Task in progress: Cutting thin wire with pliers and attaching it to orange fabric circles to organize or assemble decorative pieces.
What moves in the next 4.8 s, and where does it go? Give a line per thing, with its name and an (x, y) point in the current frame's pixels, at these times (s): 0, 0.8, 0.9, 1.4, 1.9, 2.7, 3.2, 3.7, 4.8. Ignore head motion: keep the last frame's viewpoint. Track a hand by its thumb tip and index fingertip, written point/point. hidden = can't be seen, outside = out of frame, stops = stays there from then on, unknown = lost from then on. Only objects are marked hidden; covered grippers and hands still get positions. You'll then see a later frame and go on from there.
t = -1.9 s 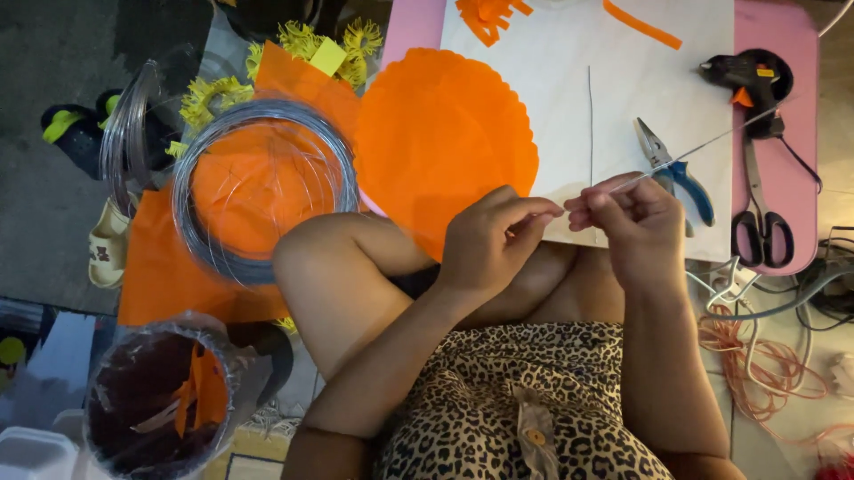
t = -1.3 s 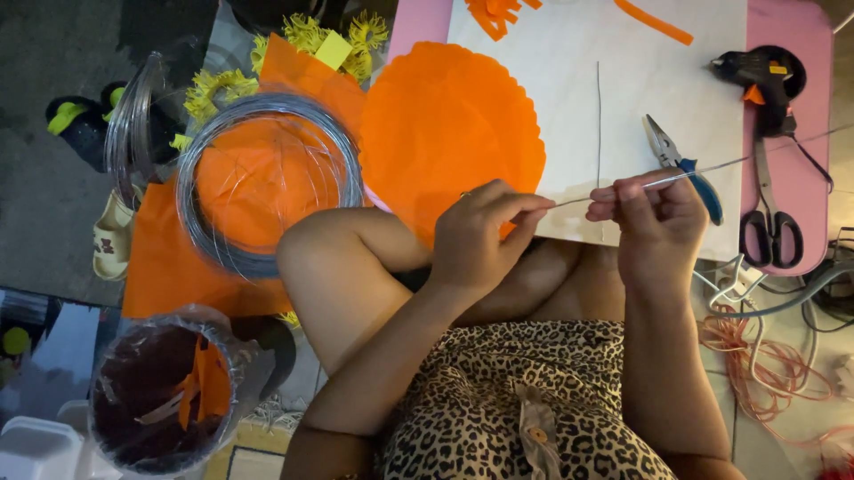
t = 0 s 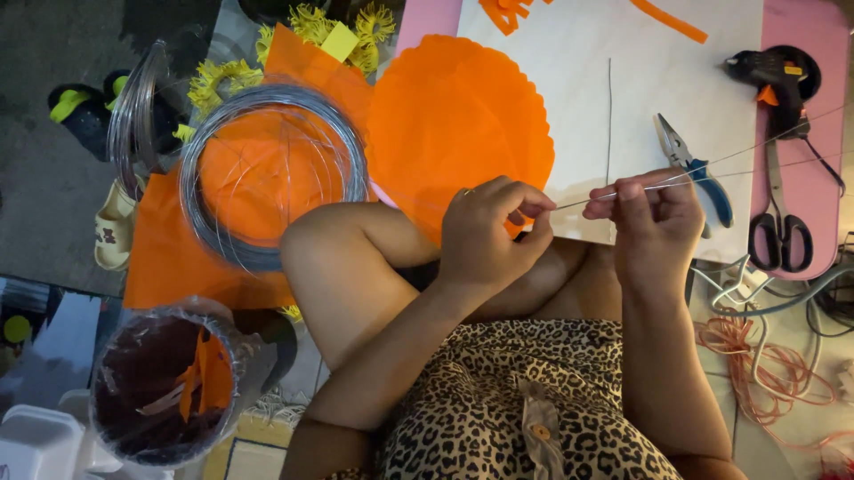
blue-handled needle-nose pliers: (691, 168) (691, 168) (691, 168) (691, 168) (692, 169) (555, 242) (552, 232) (552, 235) (623, 247)
thin cut wire piece: (694, 180) (685, 171) (679, 169) (614, 150) (607, 146) stops
thin cut wire piece: (701, 165) (684, 156) (668, 147) (557, 86) (596, 90) (601, 109) (629, 114) (631, 109) (662, 201)
left hand: (544, 216)/(547, 212) (537, 212)/(536, 211) (530, 206)/(530, 207) (462, 178)/(467, 171) (502, 198)/(501, 193) (515, 210)/(506, 207) (528, 227)/(528, 223) (531, 226)/(528, 223) (511, 257)/(505, 266)
right hand: (628, 180)/(626, 190) (601, 196)/(610, 164) (600, 198)/(605, 164) (613, 190)/(620, 166) (666, 188)/(717, 153) (527, 271)/(531, 236) (519, 255)/(527, 220) (533, 260)/(539, 227) (595, 240)/(610, 234)

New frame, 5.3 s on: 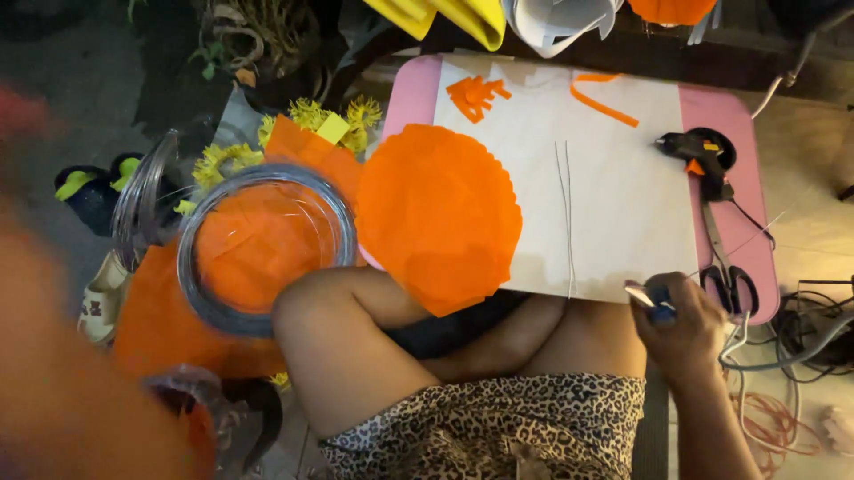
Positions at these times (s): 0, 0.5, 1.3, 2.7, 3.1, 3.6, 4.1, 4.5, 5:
blue-handled needle-nose pliers: (654, 303) (586, 311) (517, 374) (636, 241) (622, 242) (623, 242) (618, 245) (619, 247) (628, 254)
thin cut wire piece: (737, 248) hidden hidden (575, 251) (570, 255) (569, 252) (566, 254) (563, 261) (567, 273)
left hand: (143, 177)/(168, 185) (112, 201)/(118, 153) (548, 258)/(552, 266) (543, 285)/(551, 288) (546, 286)/(555, 292) (542, 282)/(553, 288) (553, 287)/(547, 275) (545, 284)/(548, 278) (551, 286)/(554, 280)
right hand: (637, 285)/(654, 287) (591, 304)/(588, 304) (529, 363)/(529, 357) (589, 236)/(593, 238) (566, 241)/(577, 237) (562, 240)/(577, 239) (559, 238)/(570, 238) (562, 246)/(568, 240) (567, 250)/(585, 248)

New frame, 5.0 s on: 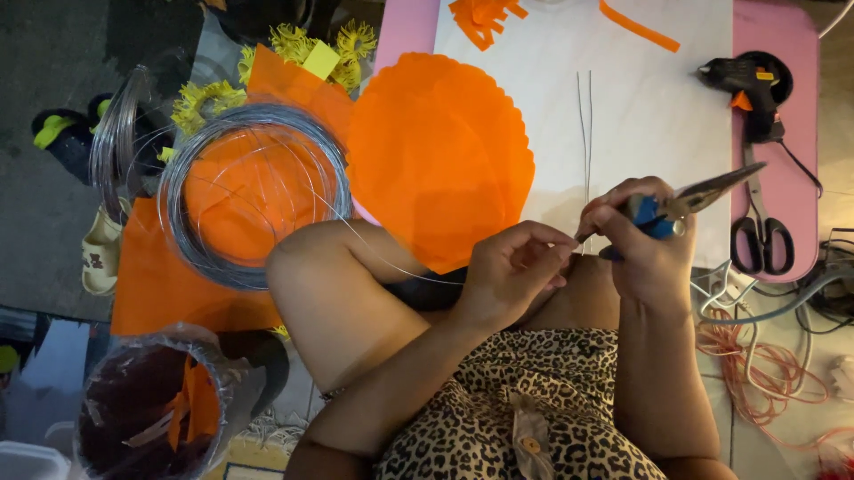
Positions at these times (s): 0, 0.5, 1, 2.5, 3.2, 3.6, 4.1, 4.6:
blue-handled needle-nose pliers: (660, 213) (666, 228) (658, 215) (753, 226) (655, 229) (620, 234) (644, 232) (618, 236)
thin cut wire piece: (586, 235) (586, 230) (594, 234) (665, 211) (647, 164) (659, 202) (645, 200) (642, 212)
long wire strand from coil: (420, 276) (423, 276) (424, 277) (562, 231) (560, 219) (544, 226) stops
left hand: (567, 250)/(570, 242) (566, 239)/(572, 229) (567, 240)/(578, 229) (534, 243)/(544, 235) (540, 229)/(549, 226) (531, 234)/(536, 225) (519, 238)/(521, 227) (523, 232)/(523, 231)
right hand: (588, 208)/(609, 206) (598, 209)/(622, 215) (598, 216)/(615, 208) (701, 200)/(728, 210) (610, 213)/(615, 207) (568, 217)/(583, 224) (596, 212)/(626, 219) (572, 219)/(604, 223)

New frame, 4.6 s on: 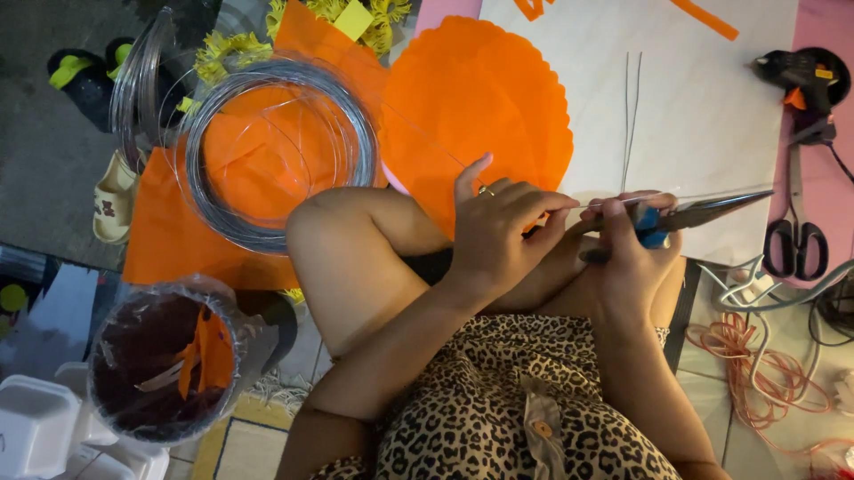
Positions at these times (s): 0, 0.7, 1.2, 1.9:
blue-handled needle-nose pliers: (659, 221) (670, 220) (668, 213) (615, 149)
thin cut wire piece: (694, 196) (699, 192) (702, 181) (618, 115)
long wire strand from coil: (580, 207) (564, 205) (565, 204) (501, 82)
left hand: (566, 206)/(567, 205) (545, 206)/(551, 204) (545, 201)/(551, 203) (408, 148)/(428, 148)
right hand: (612, 200)/(645, 208) (624, 197)/(647, 212) (617, 193)/(641, 192) (615, 180)/(618, 156)

